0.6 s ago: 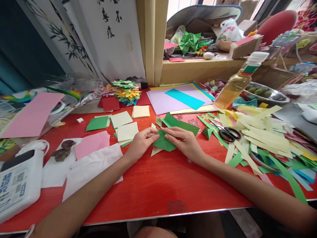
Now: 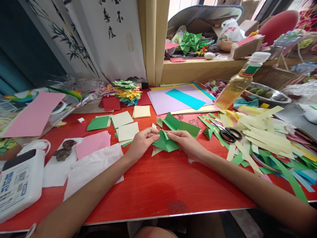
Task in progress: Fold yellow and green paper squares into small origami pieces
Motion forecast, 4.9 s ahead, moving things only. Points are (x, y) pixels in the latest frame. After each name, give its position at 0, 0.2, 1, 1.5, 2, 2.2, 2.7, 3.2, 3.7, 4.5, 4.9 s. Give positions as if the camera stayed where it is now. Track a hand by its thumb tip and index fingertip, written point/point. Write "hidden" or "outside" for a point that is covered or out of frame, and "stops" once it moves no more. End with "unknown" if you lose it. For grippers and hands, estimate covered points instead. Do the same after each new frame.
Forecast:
green origami paper: (165, 142) (165, 142) (164, 142) (163, 135) (169, 128) (168, 127) (162, 132) (163, 133) (162, 133) (164, 134) (168, 129)
pale yellow folded paper triangle: (157, 151) (157, 151) (163, 154) (169, 163) stops
left hand: (161, 135)/(161, 135) (161, 135)/(161, 135) (161, 134)/(163, 134) (156, 130)/(153, 131) (165, 139)/(165, 127) (163, 139)/(165, 128) (162, 136)/(161, 138) (162, 136)/(162, 138) (162, 137)/(163, 139) (164, 138)/(162, 139) (168, 145)/(168, 129)
right hand: (168, 133)/(160, 131) (167, 134)/(159, 135) (166, 138)/(160, 132) (174, 124)/(162, 126) (167, 136)/(170, 141) (168, 136)/(168, 138) (167, 134)/(163, 139) (164, 140)/(162, 141) (163, 141)/(161, 141) (165, 137)/(164, 142) (169, 133)/(173, 140)

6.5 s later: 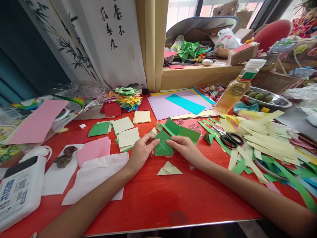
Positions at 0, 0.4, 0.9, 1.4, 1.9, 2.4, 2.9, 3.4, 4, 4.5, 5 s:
green origami paper: (163, 144) (163, 145) (166, 146) (167, 147) (166, 147) (164, 151) (163, 156) (165, 152) (164, 155) stops
left hand: (160, 140)/(159, 144) (158, 139)/(160, 139) (158, 141)/(163, 136) (159, 141)/(165, 140) (161, 141)/(159, 142) (162, 142)/(159, 145) (164, 144)/(162, 147) stops
right hand: (167, 140)/(173, 150) (168, 139)/(169, 145) (171, 138)/(164, 132) (171, 138)/(166, 138) (169, 138)/(166, 139) (167, 142)/(163, 145) (165, 146)/(164, 152) (164, 145)/(171, 152) (162, 149)/(175, 152) stops

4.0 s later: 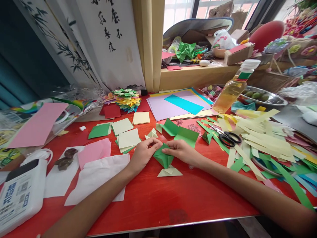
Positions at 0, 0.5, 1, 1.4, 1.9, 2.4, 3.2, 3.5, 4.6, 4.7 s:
green origami paper: (164, 155) (163, 156) (163, 155) (162, 153) (162, 152) (163, 149) (163, 144) (161, 142) (160, 149) (160, 149)
left hand: (162, 142)/(162, 147) (162, 143)/(162, 148) (161, 141)/(161, 148) (159, 141)/(158, 149) (159, 140)/(157, 150) (158, 138)/(159, 148) (157, 141)/(162, 142) (158, 141)/(158, 139) (160, 142)/(161, 145) (160, 142)/(162, 143)
right hand: (162, 150)/(174, 152) (162, 151)/(175, 153) (161, 150)/(174, 152) (162, 147)/(168, 154) (163, 145)/(166, 153) (164, 142)/(165, 150) (169, 139)/(166, 141) (168, 143)/(166, 147) (164, 145)/(164, 145) (164, 145)/(163, 147)

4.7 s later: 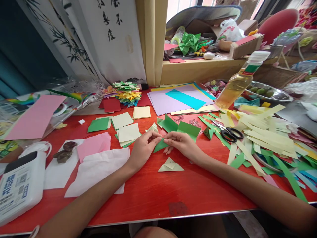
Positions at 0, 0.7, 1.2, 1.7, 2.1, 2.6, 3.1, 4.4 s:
green origami paper: (160, 143) (164, 137) (164, 138) (164, 136) (164, 136) (163, 136) (164, 138) (163, 139)
right hand: (165, 139)/(164, 141) (169, 135)/(169, 132) (169, 134)/(164, 134) (168, 134)/(166, 132) (169, 134)/(164, 133) (167, 135)/(164, 136) (166, 135)/(165, 133) (166, 134)/(166, 138)

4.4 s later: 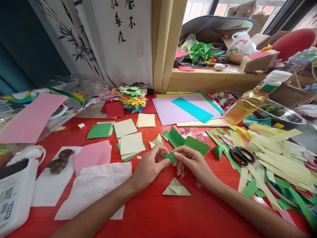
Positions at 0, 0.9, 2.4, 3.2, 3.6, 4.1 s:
left hand: (170, 159)/(168, 157) (176, 163)/(181, 150) (173, 158)/(170, 163) (171, 158)/(165, 168) (162, 149)/(167, 151) (171, 159)/(168, 165)
right hand: (174, 153)/(173, 156) (177, 153)/(178, 161) (173, 164)/(172, 170) (174, 161)/(175, 170) (176, 154)/(179, 166) (174, 161)/(178, 172)

